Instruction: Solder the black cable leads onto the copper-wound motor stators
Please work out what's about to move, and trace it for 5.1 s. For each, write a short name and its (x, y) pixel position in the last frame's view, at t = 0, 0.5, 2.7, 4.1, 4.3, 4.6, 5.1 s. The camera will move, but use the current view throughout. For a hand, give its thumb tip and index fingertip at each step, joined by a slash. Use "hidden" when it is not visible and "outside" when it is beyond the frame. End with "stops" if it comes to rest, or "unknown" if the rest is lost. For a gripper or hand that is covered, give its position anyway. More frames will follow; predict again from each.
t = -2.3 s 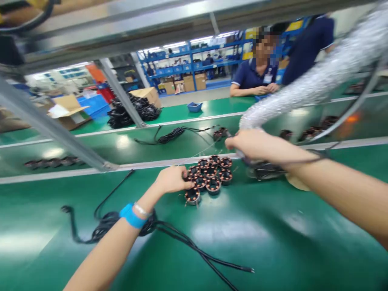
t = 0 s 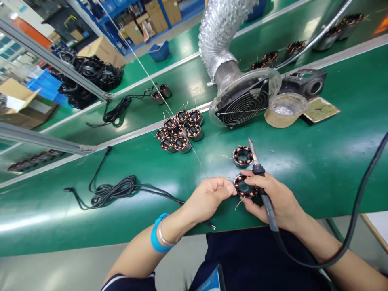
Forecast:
soldering iron: (263, 191) (269, 193) (271, 191) hidden (306, 194) (312, 203) (297, 188)
copper-wound motor stator: (246, 186) (250, 186) (257, 182) (256, 180) stops
coiled black cable: (116, 191) (116, 191) (125, 192) (133, 192) stops
left hand: (239, 184)/(234, 198) (240, 211)/(242, 210) (214, 183)/(218, 186) (235, 221)/(227, 216) (223, 207)/(225, 210) (214, 209)/(216, 210) (205, 191)/(203, 194)
right hand: (247, 193)/(245, 183) (246, 196)/(247, 181) (245, 183)/(244, 177) unknown

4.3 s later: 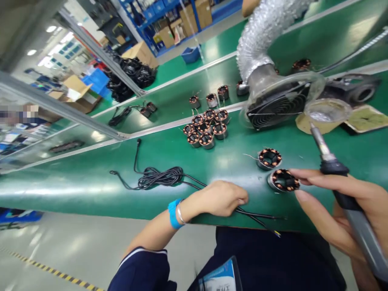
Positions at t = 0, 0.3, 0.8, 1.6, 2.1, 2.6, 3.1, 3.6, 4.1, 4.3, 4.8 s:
soldering iron: (347, 198) (354, 207) (336, 192) (290, 174) (274, 177) (280, 165) (281, 159) (300, 161) (306, 165) (304, 173) (303, 168)
copper-wound motor stator: (284, 181) (284, 181) (286, 179) (277, 174) (279, 175) (280, 177) (281, 178) (281, 178) (281, 178) (286, 183) (287, 205)
copper-wound motor stator: (269, 158) (269, 158) (269, 158) (269, 158) (267, 158) (264, 157) (262, 157) (269, 157) (269, 158) (267, 167) (267, 166)
coiled black cable: (161, 177) (166, 176) (167, 174) (155, 174) (157, 174) (158, 171) (163, 166) (163, 162) (167, 167) (169, 168) (169, 169)
left hand: (243, 204)/(244, 208) (234, 204)/(235, 206) (229, 184)/(226, 187) (259, 163)/(252, 171) (255, 171)/(255, 173) (250, 167)/(247, 172) (244, 151)/(242, 156) (250, 156)/(248, 163) (249, 153)/(248, 152) (255, 159)/(255, 168) (261, 160)/(261, 160)
right hand: (297, 190)/(302, 176) (302, 191)/(310, 183) (288, 184)/(300, 165) (261, 167)/(265, 162) (255, 166)/(247, 162) (265, 160)/(255, 157) (264, 151)/(254, 148) (274, 153)/(271, 154) (274, 170)/(286, 152) (273, 185)/(282, 165) (268, 176)/(281, 156)

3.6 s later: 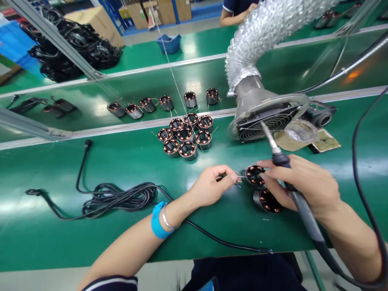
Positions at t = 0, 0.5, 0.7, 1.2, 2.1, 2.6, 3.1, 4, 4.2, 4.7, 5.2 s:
soldering iron: (292, 188) (292, 187) (289, 195) (288, 190) (295, 194) (293, 194) (293, 194) (294, 195) (294, 195) (305, 205) (306, 200)
copper-wound motor stator: (269, 200) (269, 200) (274, 205) (276, 229) stops
copper-wound motor stator: (255, 175) (253, 174) (251, 183) (251, 183) (266, 189) (266, 190) (267, 189) (268, 190) (268, 190) (275, 201) (275, 198)
coiled black cable: (121, 198) (126, 202) (128, 203) (128, 204) (148, 211) (154, 212) (153, 211) (152, 208) (155, 212) (139, 214) (127, 213)
left hand: (238, 175)/(234, 182) (236, 170)/(233, 168) (242, 178)/(240, 185) (247, 178)/(245, 176) (268, 188)/(250, 189) (267, 176)/(258, 178) (267, 194)/(250, 196) (260, 206)/(250, 210) (282, 205)/(265, 209) (257, 197)/(255, 206) (258, 193)/(253, 198)
right hand: (263, 174)/(263, 177) (261, 190)/(273, 172) (260, 207)/(269, 187) (254, 196)/(269, 177) (269, 199)/(279, 181) (270, 199)/(278, 181) (269, 199)/(276, 182) (269, 200)/(277, 182) (270, 200)/(277, 182) (281, 195)/(284, 196) (274, 190)/(274, 190)

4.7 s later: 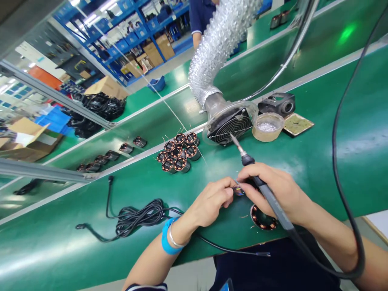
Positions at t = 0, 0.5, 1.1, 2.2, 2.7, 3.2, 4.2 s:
soldering iron: (262, 186) (262, 182) (261, 183) (291, 180) (287, 185) (287, 187) (290, 184)
copper-wound motor stator: (244, 189) (243, 187) (243, 183) (246, 179) stops
coiled black cable: (141, 217) (135, 220) (137, 215) (144, 208) stops
left hand: (233, 189)/(236, 198) (235, 186)/(233, 191) (232, 172)/(229, 178) stops
right hand: (247, 182)/(243, 183) (241, 180)/(237, 180) (249, 178)/(234, 174) (271, 177)/(265, 170) (268, 182)/(263, 174) (268, 183)/(261, 176) (274, 183)/(268, 168)

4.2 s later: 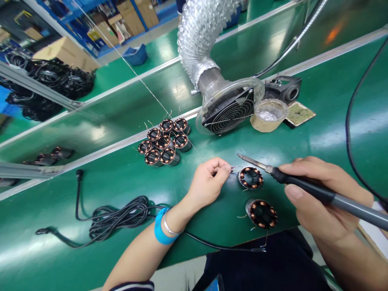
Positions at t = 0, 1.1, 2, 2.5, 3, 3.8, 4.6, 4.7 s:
soldering iron: (310, 188) (265, 183) (316, 196) (312, 211) (323, 212) (270, 196) (271, 196) (276, 194)
copper-wound motor stator: (250, 178) (247, 182) (250, 178) (250, 178) (250, 178) (243, 186) (249, 186) (249, 182)
coiled black cable: (121, 217) (115, 223) (117, 221) (118, 222) (118, 221) (108, 229) (97, 241) (97, 241)
left hand: (230, 166)/(229, 175) (241, 173)/(231, 182) (237, 175)/(231, 185) (237, 174)/(231, 185) (236, 174)/(231, 184) (237, 177)/(228, 190) (245, 181)/(231, 190) (245, 181)/(231, 189)
right hand: (285, 184)/(283, 168) (246, 175)/(238, 174) (285, 186)/(279, 180) (285, 200)/(274, 193) (293, 199)/(284, 191) (248, 183)/(237, 182) (251, 188)/(245, 182) (250, 190)/(247, 180)

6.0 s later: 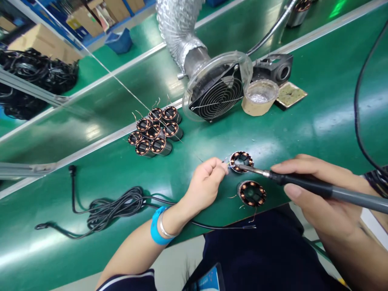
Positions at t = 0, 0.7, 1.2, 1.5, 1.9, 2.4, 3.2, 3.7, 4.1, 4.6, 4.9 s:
soldering iron: (309, 185) (300, 202) (312, 197) (304, 198) (312, 195) (316, 193) (335, 127) (261, 168) (259, 166) (259, 166) (259, 162)
coiled black cable: (116, 209) (118, 207) (119, 208) (119, 207) (118, 208) (115, 208) (108, 211) (111, 210) (113, 205) (121, 195) (138, 185)
left hand: (227, 164)/(223, 176) (228, 164)/(222, 177) (228, 164)/(222, 177) (229, 165)/(222, 177) (228, 165)/(224, 177) (227, 164)/(225, 176) (229, 161)/(223, 176) (229, 166)/(220, 171) (225, 167)/(219, 170) (237, 164)/(227, 171) (219, 162)/(218, 169)
right hand: (283, 183)/(276, 173) (276, 191)/(264, 183) (286, 191)/(276, 182) (279, 193)/(269, 185) (286, 189)/(277, 178) (290, 187)/(282, 177) (298, 123)/(300, 103) (238, 165)/(232, 160) (238, 163)/(233, 156) (237, 163)/(234, 158) (236, 163)/(235, 155)

